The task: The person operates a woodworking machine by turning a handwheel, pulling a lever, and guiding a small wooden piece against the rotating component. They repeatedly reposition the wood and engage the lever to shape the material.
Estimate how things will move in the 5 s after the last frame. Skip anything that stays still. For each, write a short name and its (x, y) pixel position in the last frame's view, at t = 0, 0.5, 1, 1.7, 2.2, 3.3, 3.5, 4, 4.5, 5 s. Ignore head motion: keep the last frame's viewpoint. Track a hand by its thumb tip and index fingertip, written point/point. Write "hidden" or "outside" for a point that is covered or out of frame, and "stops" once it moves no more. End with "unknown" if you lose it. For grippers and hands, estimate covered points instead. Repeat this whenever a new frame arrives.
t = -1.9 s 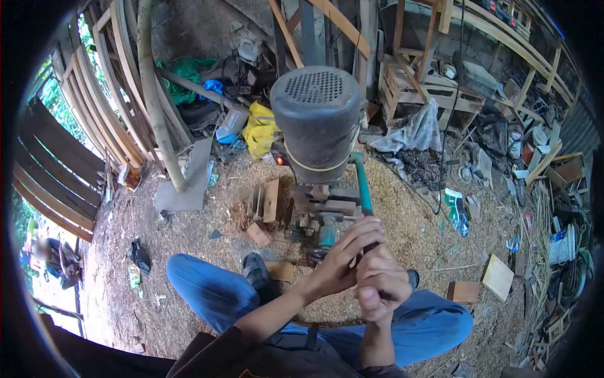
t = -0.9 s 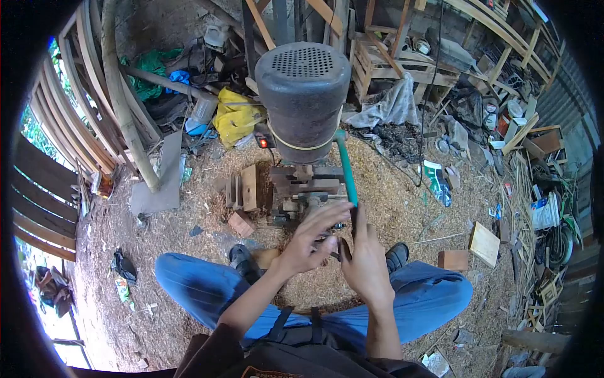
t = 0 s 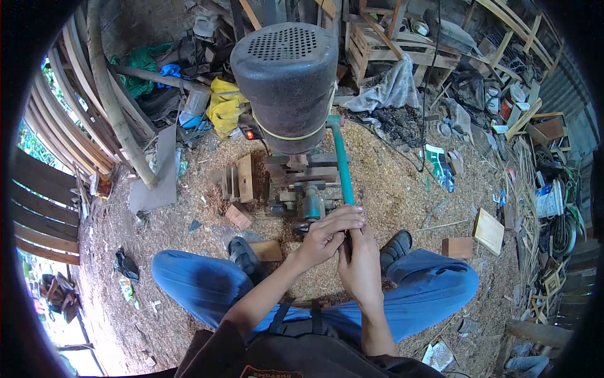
long teal lever with black grip: (347, 191) (347, 193) (346, 195) (345, 196) (409, 99) hidden hidden hidden hidden hidden
short black crank lever with knob: hidden hidden hidden hidden (329, 252) (323, 241) (323, 241) (319, 240) stops
left hand: (344, 230)/(359, 225) (344, 231)/(359, 227) (344, 231)/(358, 229) (344, 234)/(357, 231) (312, 226)/(324, 210) (305, 230)/(309, 218) (306, 230)/(309, 218) (305, 229)/(309, 220) (304, 228)/(308, 220) (300, 228)/(306, 219)
right hand: (346, 244)/(349, 226) (344, 243)/(348, 226) (343, 245)/(347, 226) (342, 245)/(346, 226) (377, 89)/(387, 81) (326, 244)/(330, 245) (324, 243)/(330, 246) (319, 245)/(328, 247) (316, 241)/(323, 252) (314, 240)/(325, 242)

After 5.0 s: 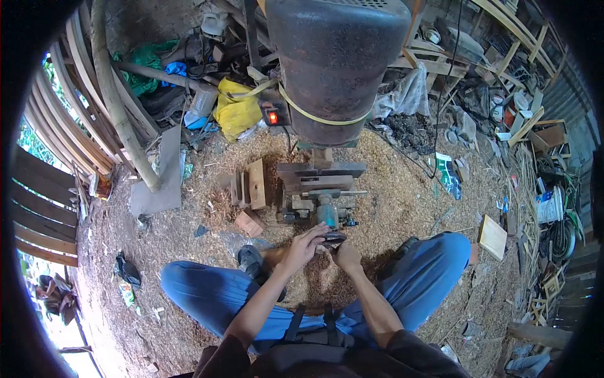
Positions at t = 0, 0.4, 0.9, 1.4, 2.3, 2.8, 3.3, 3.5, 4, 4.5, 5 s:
long teal lever with black grip: hidden hidden hidden hidden (380, 17) (384, 16) (448, 62) (497, 45) (466, 159) (407, 184) (396, 202)
short black crank lever with knob: (334, 247) (336, 248) (337, 250) (334, 247) (351, 255) stops
left hand: (320, 238)/(326, 229) (322, 239)/(327, 230) (322, 238)/(326, 230) (320, 238)/(326, 230) (410, 169)/(414, 148) (426, 153)/(429, 138) (383, 165)/(377, 143) (370, 178)/(378, 156) (401, 215)/(408, 175) (423, 241)/(435, 214) (410, 254)/(415, 236)
right hand: (330, 249)/(339, 250) (331, 251)/(338, 250) (334, 251)/(338, 257) (332, 248)/(343, 250) (392, 57)/(389, 53) (401, 26)/(381, 25) (467, 46)/(432, 55) outside/(462, 32) (494, 205)/(453, 222) (456, 269)/(423, 281) (414, 289)/(403, 288)

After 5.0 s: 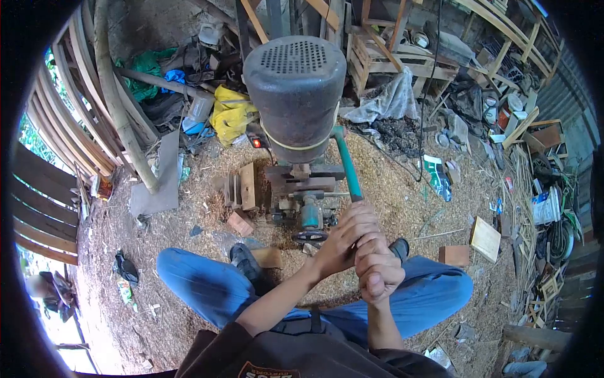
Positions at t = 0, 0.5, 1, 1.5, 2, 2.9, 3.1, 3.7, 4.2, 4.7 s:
long teal lever with black grip: (356, 196) (352, 206) (349, 208) (350, 208) (348, 199) (345, 204) (344, 204) (345, 208) (345, 203) (355, 176)
left hand: (375, 247)/(378, 229) (368, 252)/(369, 241) (362, 253)/(362, 247) (361, 255)/(366, 234) (339, 235)/(352, 221) (335, 235)/(348, 228) (335, 235)/(348, 229) (335, 237)/(348, 229) (340, 241)/(350, 229) (362, 221)/(365, 189)
right hand: (366, 276)/(363, 277) (352, 284)/(352, 283) (347, 283)/(347, 282) (351, 246)/(362, 223) (338, 247)/(363, 211) (342, 250)/(355, 223) (342, 248)/(354, 224) (342, 250)/(354, 226) (343, 250)/(354, 228) (375, 236)/(372, 232)

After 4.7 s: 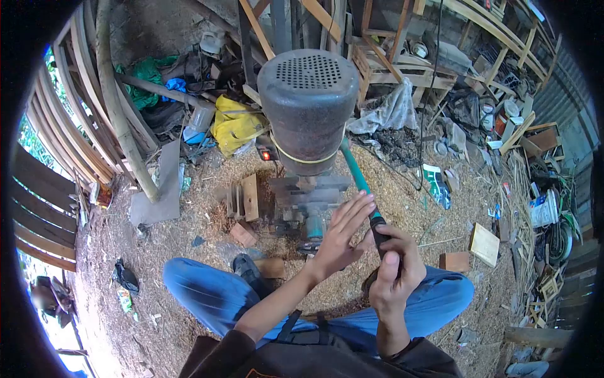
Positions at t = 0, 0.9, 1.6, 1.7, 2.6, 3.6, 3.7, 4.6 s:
long teal lever with black grip: (365, 192) (381, 170) hidden hidden hidden hidden hidden hidden
short black crank lever with knob: (335, 264) (335, 264) (335, 264) (335, 264) (322, 259) (319, 251) stops
left hand: (371, 233)/(375, 204) (363, 234)/(369, 206) (314, 242)/(318, 229) (311, 246)/(316, 236) (310, 246)/(315, 237) (270, 170)/(243, 147) (283, 210)/(267, 184) (302, 249)/(303, 241)
right hand: (388, 249)/(383, 245) (392, 223)/(409, 190) (373, 201)/(375, 193) (356, 235)/(357, 230) (324, 263)/(331, 266) (333, 237)/(334, 226) (334, 238)/(338, 227) (312, 247)/(314, 238)

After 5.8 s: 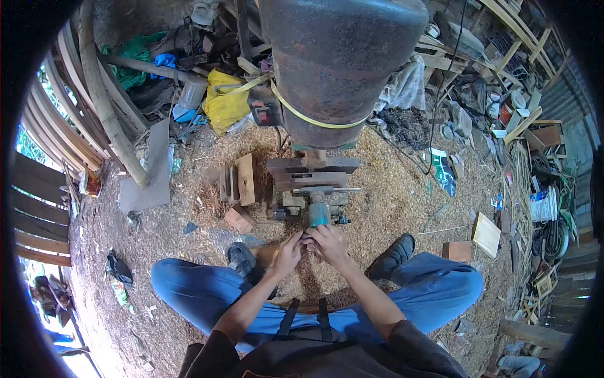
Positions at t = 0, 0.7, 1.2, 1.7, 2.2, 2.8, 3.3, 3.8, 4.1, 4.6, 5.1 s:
short black crank lever with knob: (336, 259) (336, 259) (336, 259) (333, 258) (331, 258) (323, 251) (319, 250) (322, 252) (324, 248) (335, 257) (324, 256)
left hand: (298, 243)/(302, 232) (301, 241)/(301, 233) (299, 241)/(302, 232) (312, 241)/(313, 231) (305, 240)/(305, 231) (303, 239)/(304, 234) (298, 241)/(298, 233) (296, 242)/(298, 233) (297, 241)/(300, 231) (305, 241)/(308, 230) (298, 242)/(306, 231)
right hand: (309, 243)/(309, 232) (308, 243)/(310, 232) (311, 239)/(312, 231) (325, 237)/(329, 230) (327, 249)/(329, 254) (325, 252)/(330, 248) (314, 252)/(326, 247) (318, 251)/(324, 247) (325, 251)/(329, 247) (328, 245)/(329, 251) (323, 246)/(327, 249)

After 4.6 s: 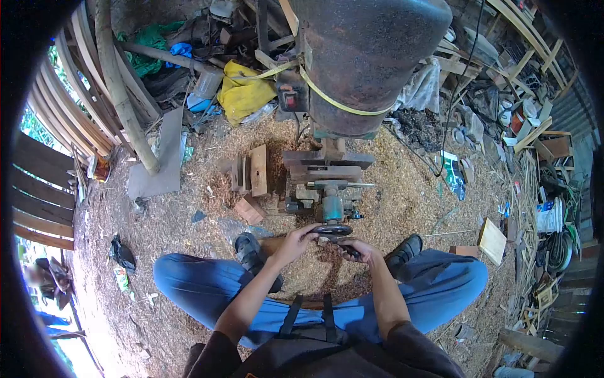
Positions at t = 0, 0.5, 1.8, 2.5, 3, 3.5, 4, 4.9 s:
short black crank lever with knob: (347, 249) (342, 247) (342, 243) (340, 243) (338, 241) (340, 244) (342, 241) (348, 248)

